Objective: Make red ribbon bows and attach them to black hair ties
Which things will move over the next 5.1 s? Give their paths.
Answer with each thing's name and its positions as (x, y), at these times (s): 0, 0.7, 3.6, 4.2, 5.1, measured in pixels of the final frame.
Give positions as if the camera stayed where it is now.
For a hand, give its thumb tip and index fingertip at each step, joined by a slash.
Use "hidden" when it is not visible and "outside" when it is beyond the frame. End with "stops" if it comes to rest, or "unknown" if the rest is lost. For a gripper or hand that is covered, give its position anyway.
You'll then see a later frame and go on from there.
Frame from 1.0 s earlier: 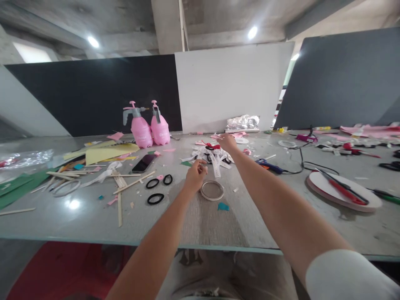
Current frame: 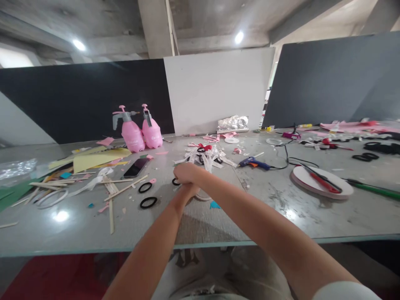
white spool of red ribbon: (321, 182) (312, 183) (252, 200) stops
red utility knife: (323, 179) (314, 179) hidden (277, 275) (296, 271)
red ribbon strip: hidden hidden (165, 240) (194, 250) (252, 223)
left hand: (203, 178)/(202, 175) (215, 175)/(215, 176) (232, 218)/(231, 229) (241, 221)/(236, 226) (254, 216)/(248, 219)
right hand: (179, 181)/(177, 181) (301, 180)/(312, 183) unknown

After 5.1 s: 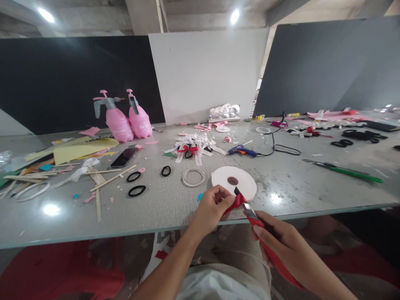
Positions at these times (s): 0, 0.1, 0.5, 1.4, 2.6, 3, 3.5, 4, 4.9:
red utility knife: (267, 242) (268, 242) (268, 242) (271, 243) (276, 244) (276, 244) (280, 244) (282, 245) (291, 212)
red ribbon strip: (234, 204) (234, 204) (240, 201) (240, 202) (240, 204) (242, 204) (243, 203) (243, 204) (239, 202)
left hand: (236, 198)/(231, 201) (238, 198)/(232, 203) (245, 204)/(239, 210) (245, 207)/(240, 211) (245, 210)/(241, 213) (246, 211)/(242, 213) (246, 209)/(243, 212) (246, 208)/(242, 212) (239, 204)/(241, 206)
right hand: (253, 226)/(254, 236) (253, 227)/(253, 235) (255, 227)/(252, 234) (257, 227)/(253, 234) (260, 228)/(257, 237) (262, 230)/(258, 238) (264, 230)/(260, 238) (267, 233)/(263, 239) (277, 206)/(272, 197)

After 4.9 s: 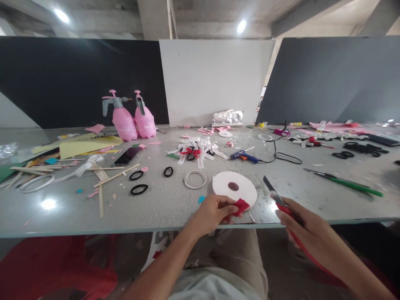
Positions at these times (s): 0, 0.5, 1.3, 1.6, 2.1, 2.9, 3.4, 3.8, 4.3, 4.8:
white spool of red ribbon: (234, 187) (239, 185) (270, 178) (297, 180) (308, 182) stops
red utility knife: (291, 219) (254, 197) (270, 178) (303, 179) (302, 168) (323, 182) stops
red ribbon strip: (240, 207) (189, 218) (197, 224) (197, 225) (198, 226) (199, 199) (199, 189) (208, 150) (198, 153) (202, 149)
left hand: (240, 208)/(241, 211) (194, 181)/(198, 183) (207, 185)/(211, 190) (208, 186)/(211, 191) (210, 186)/(214, 192) (212, 148)/(210, 157) (209, 155)/(209, 161) (198, 149)/(199, 155) (199, 151)/(198, 158) (190, 145)/(190, 151)
right hand: (277, 212)/(273, 204) (251, 203)/(248, 190) (268, 182)/(270, 177) (297, 182)/(302, 185) (296, 168)/(301, 164) (210, 144)/(211, 152) (221, 142)/(221, 149) (246, 142)/(245, 146) (209, 152)/(208, 163) (225, 144)/(224, 148)

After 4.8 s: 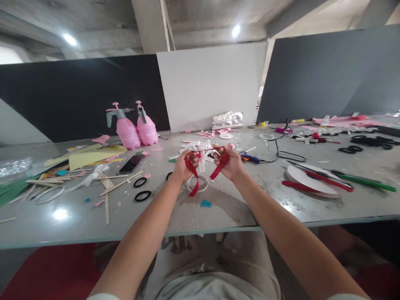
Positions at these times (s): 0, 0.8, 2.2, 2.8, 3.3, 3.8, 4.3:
red ribbon strip: (201, 152) (197, 166) (201, 160) (205, 161) (209, 160) stops
left hand: (190, 149)/(190, 156) (191, 149)/(193, 151) (207, 157)/(203, 153) (207, 158)/(206, 152) (209, 159)/(208, 156) (207, 160)/(207, 156) (208, 162)/(210, 155)
right hand: (223, 147)/(222, 151) (210, 153)/(211, 155) (206, 158)/(206, 158) (207, 155)/(208, 159) (210, 152)/(212, 156) (210, 154)/(212, 157) (208, 163)/(210, 163)

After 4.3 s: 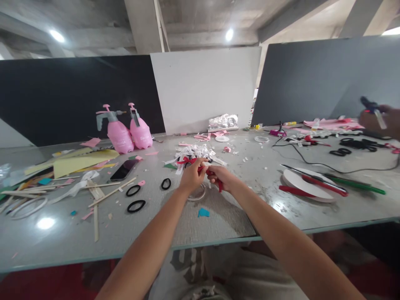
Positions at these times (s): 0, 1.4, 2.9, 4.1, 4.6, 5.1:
red ribbon strip: (207, 170) (202, 162) (199, 169) (196, 170) (201, 176) (201, 171)
left hand: (206, 168)/(208, 161) (198, 160)/(203, 160) (205, 169)/(203, 170) (181, 155)/(183, 161) (191, 156)/(192, 166) (199, 161)/(199, 162)
right hand: (205, 169)/(208, 170) (211, 158)/(215, 164) (202, 167)/(205, 176) (216, 156)/(215, 163) (210, 160)/(206, 166) (207, 163)/(207, 161)

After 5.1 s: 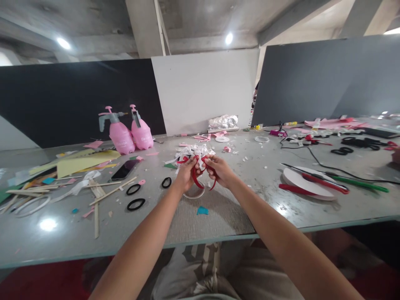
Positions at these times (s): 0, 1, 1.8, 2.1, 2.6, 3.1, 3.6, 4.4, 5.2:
red ribbon strip: (200, 169) (203, 172) (202, 172) (204, 173) (205, 170) (204, 167) (205, 170) (207, 165) (200, 155)
left hand: (198, 159)/(198, 160) (198, 160)/(197, 163) (206, 167)/(205, 170) (208, 169)/(204, 166) (208, 168)/(202, 159) (201, 164)/(198, 158) (181, 155)/(185, 154) (211, 173)/(209, 172) (189, 156)/(189, 157)
right hand: (205, 160)/(205, 159) (206, 157)/(209, 163) (202, 164)/(200, 166) (203, 164)/(201, 166) (206, 161)/(205, 162) (203, 164)/(203, 166) (213, 159)/(210, 154) (216, 157)/(214, 154) (220, 159)/(217, 156)

